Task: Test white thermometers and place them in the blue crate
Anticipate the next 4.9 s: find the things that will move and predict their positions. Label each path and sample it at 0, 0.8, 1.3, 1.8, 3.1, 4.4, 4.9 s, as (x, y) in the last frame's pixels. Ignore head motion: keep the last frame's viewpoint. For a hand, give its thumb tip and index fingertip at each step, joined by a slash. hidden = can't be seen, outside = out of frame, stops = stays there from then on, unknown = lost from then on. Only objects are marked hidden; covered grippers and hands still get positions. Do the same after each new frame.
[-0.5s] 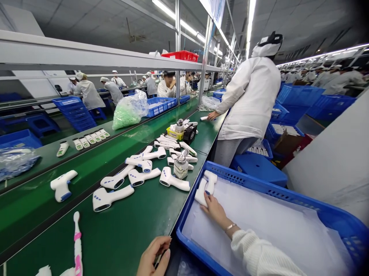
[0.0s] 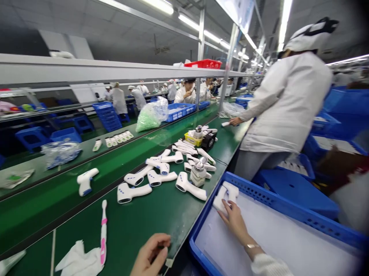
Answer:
white thermometer with blue trim: (86, 180) (60, 180) (29, 198) outside outside outside outside
white thermometer with blue trim: (189, 186) (180, 187) (170, 188) (137, 188) (104, 274) (105, 269) (129, 250)
left hand: (162, 246)/(168, 240) (67, 189)/(69, 185) unknown
right hand: (219, 209)/(222, 200) (189, 199)/(188, 191) unknown

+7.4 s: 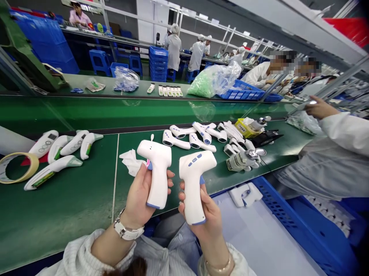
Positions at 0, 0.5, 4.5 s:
white thermometer with blue trim: (158, 165) (164, 171) (145, 165)
white thermometer with blue trim: (193, 178) (197, 177) (191, 167)
left hand: (148, 164)/(168, 165) (182, 196)/(169, 176) (158, 170)/(158, 170)
right hand: (200, 189)/(193, 175) (201, 190)/(201, 173) (196, 171)/(179, 169)

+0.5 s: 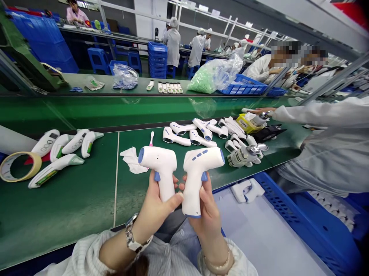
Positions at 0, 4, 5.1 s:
white thermometer with blue trim: (163, 167) (146, 161) (153, 163)
white thermometer with blue trim: (197, 172) (191, 163) (184, 161)
left hand: (182, 191)/(169, 172) (158, 166)/(158, 166) (142, 160)/(163, 172)
right hand: (201, 185)/(201, 169) (196, 167)/(180, 165) (187, 172)/(173, 166)

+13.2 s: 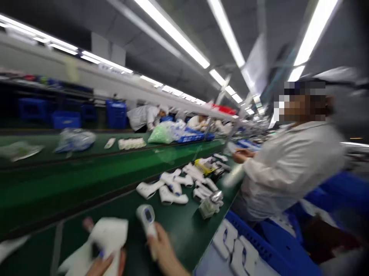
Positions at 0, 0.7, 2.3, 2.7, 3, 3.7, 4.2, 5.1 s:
white thermometer with blue trim: (111, 242) (124, 254) hidden (132, 229) (128, 226) (127, 231) (123, 234) (101, 224)
white thermometer with blue trim: (148, 224) (152, 239) (193, 200) (152, 222) (148, 226) (148, 228) (144, 233) (158, 219)
left hand: (130, 239)/(138, 252) (132, 264)/(138, 261) unknown
right hand: (152, 234)/(149, 224) (155, 249)/(146, 250) (178, 215)/(176, 213) (150, 249)/(154, 211) (139, 264)/(146, 211) (137, 272)/(149, 212) outside/(145, 221) outside/(154, 223)

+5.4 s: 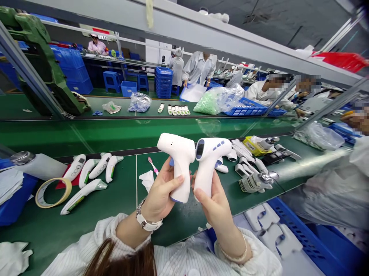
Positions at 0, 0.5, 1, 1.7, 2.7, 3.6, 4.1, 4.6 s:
white thermometer with blue trim: (180, 159) (183, 160) (160, 159) (156, 159) (156, 152) (158, 154) (159, 155) (169, 158)
white thermometer with blue trim: (209, 162) (209, 161) (197, 167) (186, 167) (181, 169) (189, 167) (185, 168) (189, 167)
left hand: (185, 173)/(180, 155) (187, 175)/(182, 155) (177, 168)/(169, 157) (174, 164)/(161, 149) (170, 167)/(165, 155) (173, 171)/(167, 158) (173, 168)/(168, 151) (175, 173)/(161, 140)
right hand: (197, 185)/(200, 167) (199, 186)/(203, 163) (191, 191)/(198, 168) (182, 195)/(187, 171) (186, 197)/(182, 173) (188, 197)/(189, 172) (187, 195)/(187, 171) (188, 193)/(190, 170)

